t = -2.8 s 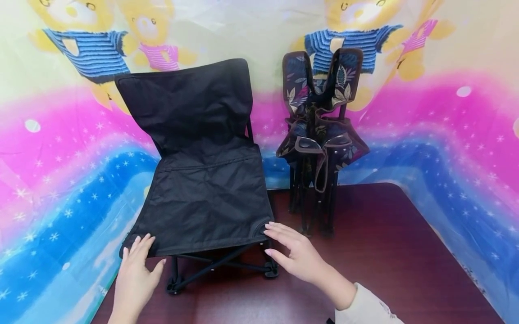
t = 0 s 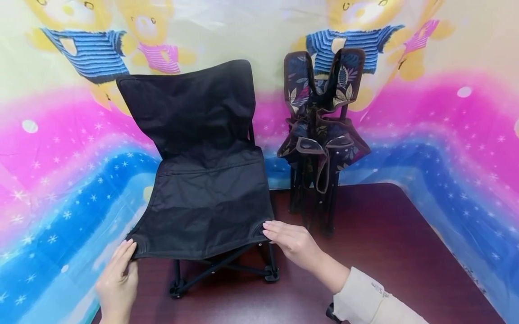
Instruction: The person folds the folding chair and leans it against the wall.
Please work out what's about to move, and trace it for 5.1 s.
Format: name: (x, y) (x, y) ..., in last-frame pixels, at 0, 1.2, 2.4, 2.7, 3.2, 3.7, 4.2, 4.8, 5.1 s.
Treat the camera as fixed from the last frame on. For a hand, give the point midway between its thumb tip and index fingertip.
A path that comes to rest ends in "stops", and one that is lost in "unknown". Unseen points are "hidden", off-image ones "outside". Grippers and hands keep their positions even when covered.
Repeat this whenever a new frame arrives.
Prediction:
black folding chair: (206, 177) (209, 180) (213, 179) (214, 180) (216, 179) (216, 177) (219, 179) stops
left hand: (134, 250) (146, 241) (158, 227) (162, 224) (168, 219) (171, 215) (178, 214) (186, 211) (189, 209)
right hand: (269, 236) (269, 229) (265, 221) (263, 219) (262, 213) (260, 209) unknown

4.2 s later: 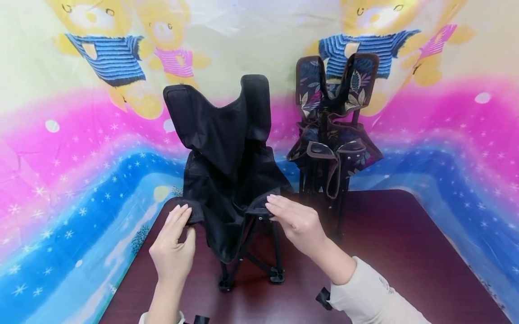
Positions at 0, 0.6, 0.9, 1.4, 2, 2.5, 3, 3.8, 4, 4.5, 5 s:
left hand: (190, 215) (197, 212) (200, 210) (205, 207) (210, 204) (211, 201) (213, 199) (221, 196) stops

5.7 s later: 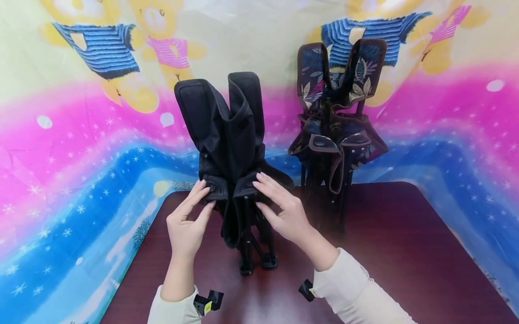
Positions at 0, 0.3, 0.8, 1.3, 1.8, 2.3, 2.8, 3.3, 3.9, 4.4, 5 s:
black folding chair: (233, 171) (234, 171) (234, 171) (234, 171) (234, 171) (234, 171) (234, 170) (236, 168) (237, 162) (236, 159) (237, 152)
left hand: (212, 196) (205, 204) (208, 228) (220, 238) (231, 243) (235, 242) (241, 244) (243, 241) (244, 233) (243, 227) (245, 218)
right hand: (258, 194) (267, 198) (273, 214) (277, 230) (276, 235) (272, 233) (269, 230) (270, 229) (271, 221) (271, 218) (271, 212)

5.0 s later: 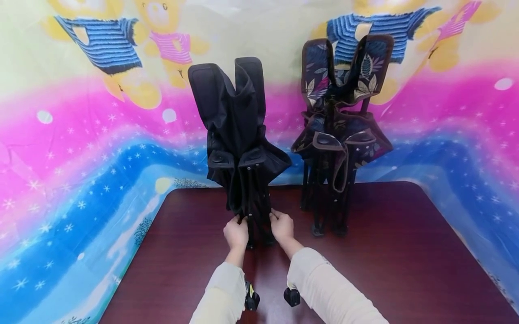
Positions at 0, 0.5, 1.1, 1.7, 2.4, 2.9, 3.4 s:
black folding chair: (239, 149) (243, 145) (244, 140) stops
left hand: (247, 216) (250, 209) (248, 203) (247, 202) (247, 201) (250, 211) (250, 217)
right hand: (273, 211) (275, 204) (276, 199) unknown

